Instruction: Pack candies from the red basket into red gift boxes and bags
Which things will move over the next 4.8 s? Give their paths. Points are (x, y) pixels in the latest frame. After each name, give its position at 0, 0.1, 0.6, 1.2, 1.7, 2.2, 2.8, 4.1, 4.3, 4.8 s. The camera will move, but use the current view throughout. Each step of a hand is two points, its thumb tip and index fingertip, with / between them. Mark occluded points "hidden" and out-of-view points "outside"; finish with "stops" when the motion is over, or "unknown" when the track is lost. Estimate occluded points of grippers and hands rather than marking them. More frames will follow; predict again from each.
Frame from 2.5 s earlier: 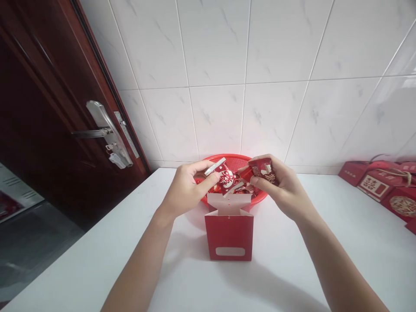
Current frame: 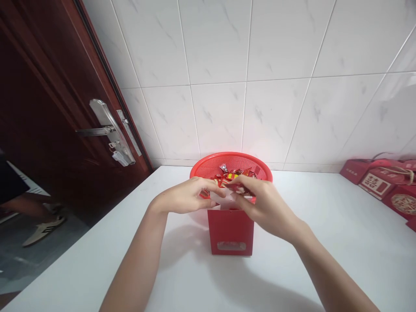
red gift bag with window: (231, 228) (232, 228) (234, 228) (241, 232) (244, 232) (241, 221) (243, 203) (244, 206) (246, 202) (312, 193)
dark red snack packet: (239, 185) (250, 181) (240, 186) (239, 191) (239, 207) hidden hidden hidden hidden hidden
left hand: (217, 205)/(231, 202) (217, 205)/(230, 201) (216, 210)/(230, 199) (227, 210)/(235, 202) (228, 220)/(236, 197) (226, 198)/(237, 186) (224, 167)/(222, 153) (231, 173)/(230, 170) (232, 173)/(231, 168) (270, 216)/(276, 215)
right hand: (236, 193)/(236, 198) (241, 183)/(242, 190) (241, 192)/(236, 192) (242, 191)/(230, 190) (243, 192)/(231, 192) (249, 177)/(246, 165) (249, 170)/(247, 167) (250, 168)/(247, 173) (253, 171)/(250, 175) (336, 168)/(331, 171)

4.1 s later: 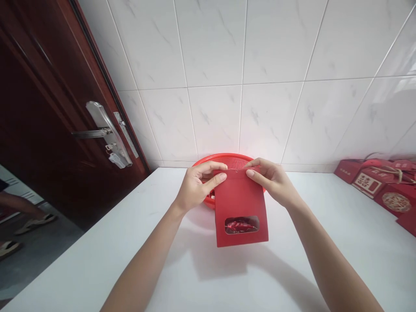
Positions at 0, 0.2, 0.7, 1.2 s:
red gift bag with window: (240, 206) (242, 202) (305, 192) (377, 256)
left hand: (228, 174)/(227, 172) (229, 175)/(228, 169) (266, 215)/(271, 215) (280, 311)/outside
right hand: (246, 170)/(243, 174) (249, 172)/(246, 176) (328, 168)/(323, 171) outside

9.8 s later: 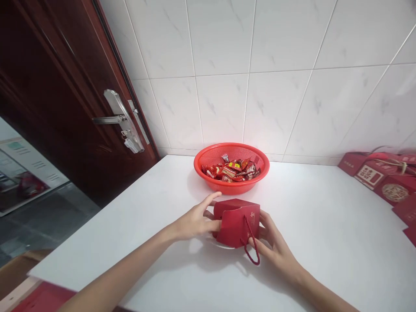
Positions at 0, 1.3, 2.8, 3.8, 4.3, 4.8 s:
left hand: (228, 223)/(223, 194) (212, 210)/(227, 209) (215, 206)/(220, 191) (245, 168)/(247, 168) (239, 161)/(243, 160) (254, 173)/(246, 167)
right hand: (251, 234)/(248, 209) (252, 203)/(252, 199) (243, 223)/(240, 213) (255, 206)/(251, 205) (253, 210)/(249, 208) (252, 209)/(249, 210)

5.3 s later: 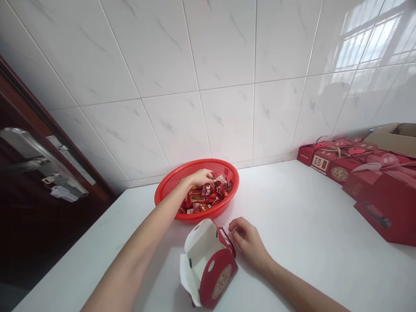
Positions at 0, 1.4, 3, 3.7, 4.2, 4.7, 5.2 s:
red candy packet with white edge: (209, 187) (248, 205) (238, 216) (238, 216) (240, 220) (238, 219) (237, 219)
dark red and white candy packet: hidden hidden hidden (226, 168) (244, 211) stops
left hand: (217, 184)/(213, 185) (246, 215)/(253, 195) (211, 214)/(210, 206) (236, 171)/(233, 174) (244, 211)/(247, 210) (223, 170)/(227, 169) (217, 194)/(216, 192)
right hand: (236, 233)/(231, 233) (252, 203)/(243, 199) (241, 207)/(234, 208) (241, 207)/(234, 209) (250, 201)/(237, 209) (238, 211)/(238, 216) (237, 212)/(235, 216)

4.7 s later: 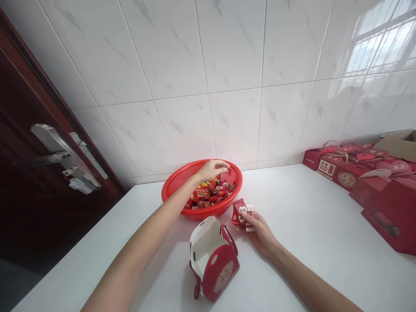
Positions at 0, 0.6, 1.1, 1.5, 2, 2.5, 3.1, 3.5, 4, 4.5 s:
red gift box with rope handles: (214, 259) (214, 259) (214, 259) (214, 259) (214, 259) (214, 259) (214, 259) (214, 259) (216, 269) (218, 259)
red candy packet with white edge: (241, 218) (240, 218) (240, 217) (241, 220) (247, 211) (202, 227) (205, 265) stops
dark red and white candy packet: (245, 211) (244, 212) (245, 212) (246, 215) (255, 206) (218, 218) (214, 228) (199, 218) (215, 243) (220, 266)
small orange-red wrapped candy: hidden hidden (217, 186) (207, 227) hidden hidden hidden hidden hidden hidden
left hand: (228, 170)/(231, 170) (221, 194)/(219, 192) (228, 180)/(221, 179) (221, 222)/(216, 225) (204, 227)/(205, 233) (197, 246)/(199, 238) (201, 240)/(204, 242) (199, 241)/(197, 241) (207, 238)/(199, 243) (201, 251)/(206, 235)
right hand: (241, 210)/(240, 216) (240, 211)/(238, 215) (240, 211)/(238, 215) (239, 214)/(237, 215) (247, 208)/(247, 210) (208, 234)/(203, 224) (212, 241)/(221, 237) (204, 223)/(212, 226) (218, 243)/(223, 253) (223, 228)/(214, 227)

